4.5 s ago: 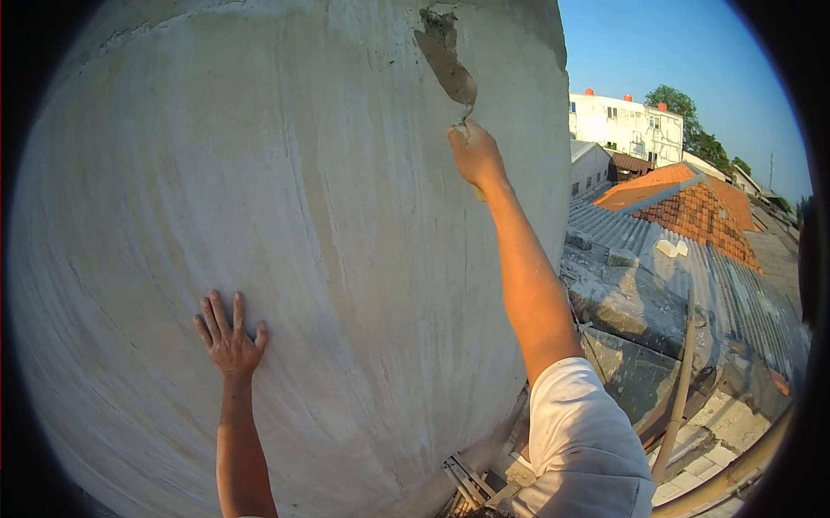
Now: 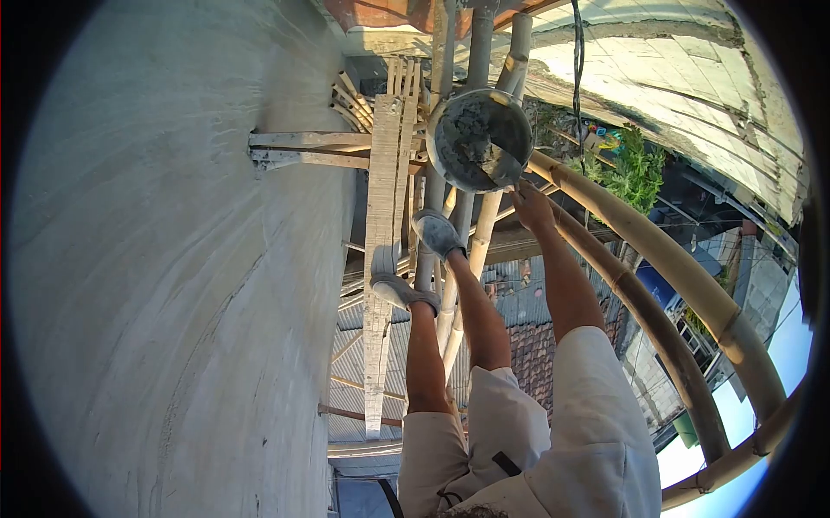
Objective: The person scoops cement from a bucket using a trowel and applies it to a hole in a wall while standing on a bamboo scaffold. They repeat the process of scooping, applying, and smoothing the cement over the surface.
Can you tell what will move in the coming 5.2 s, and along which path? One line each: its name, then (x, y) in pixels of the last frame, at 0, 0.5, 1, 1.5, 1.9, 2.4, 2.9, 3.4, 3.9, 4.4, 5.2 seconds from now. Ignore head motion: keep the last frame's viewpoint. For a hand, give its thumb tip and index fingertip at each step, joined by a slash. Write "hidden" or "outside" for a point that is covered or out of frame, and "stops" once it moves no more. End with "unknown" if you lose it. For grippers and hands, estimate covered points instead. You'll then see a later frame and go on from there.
pointed steel trowel with wooden handle: hidden hidden (488, 186) hidden hidden hidden hidden hidden hidden hidden (655, 390)

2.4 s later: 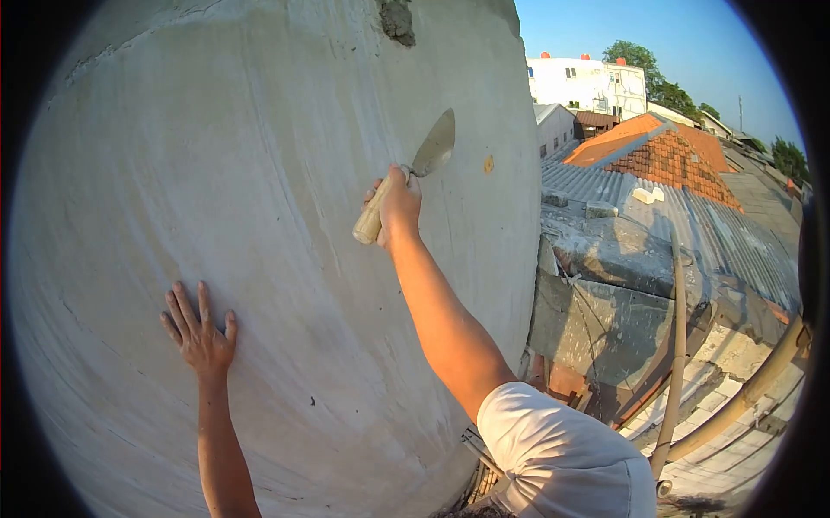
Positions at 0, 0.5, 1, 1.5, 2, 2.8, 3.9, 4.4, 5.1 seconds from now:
pointed steel trowel with wooden handle: (420, 164) (385, 29) (360, 2) (309, 52) (498, 317) (595, 456) (404, 75) (417, 292) (578, 460)
right hand: (390, 168)/(386, 175) (341, 2)/(343, 21) outside (321, 36)/(295, 42) (518, 326)/(498, 330) (588, 457)/(596, 456) (402, 81)/(395, 97) (434, 333)/(441, 331) (567, 481)/(575, 477)

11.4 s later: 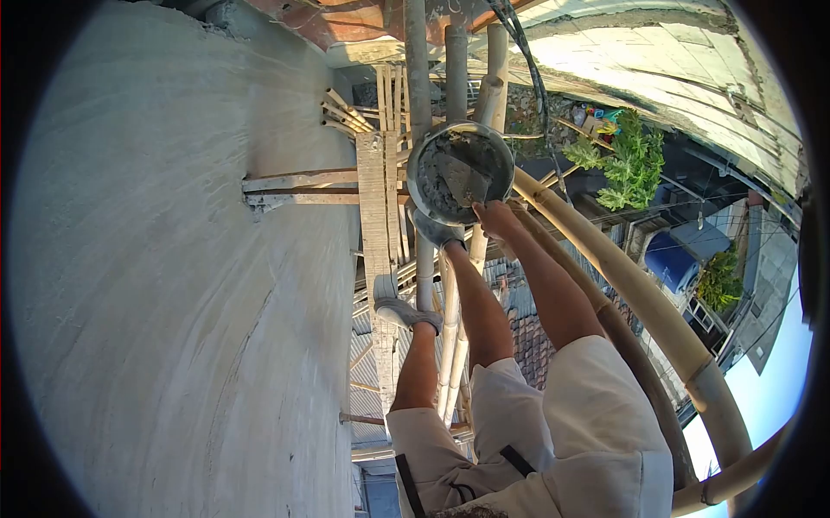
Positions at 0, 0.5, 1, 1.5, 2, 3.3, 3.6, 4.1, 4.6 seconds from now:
pointed steel trowel with wooden handle: hidden hidden (475, 192) (482, 182) (272, 8) (500, 191) (481, 183) (484, 169) (501, 180)

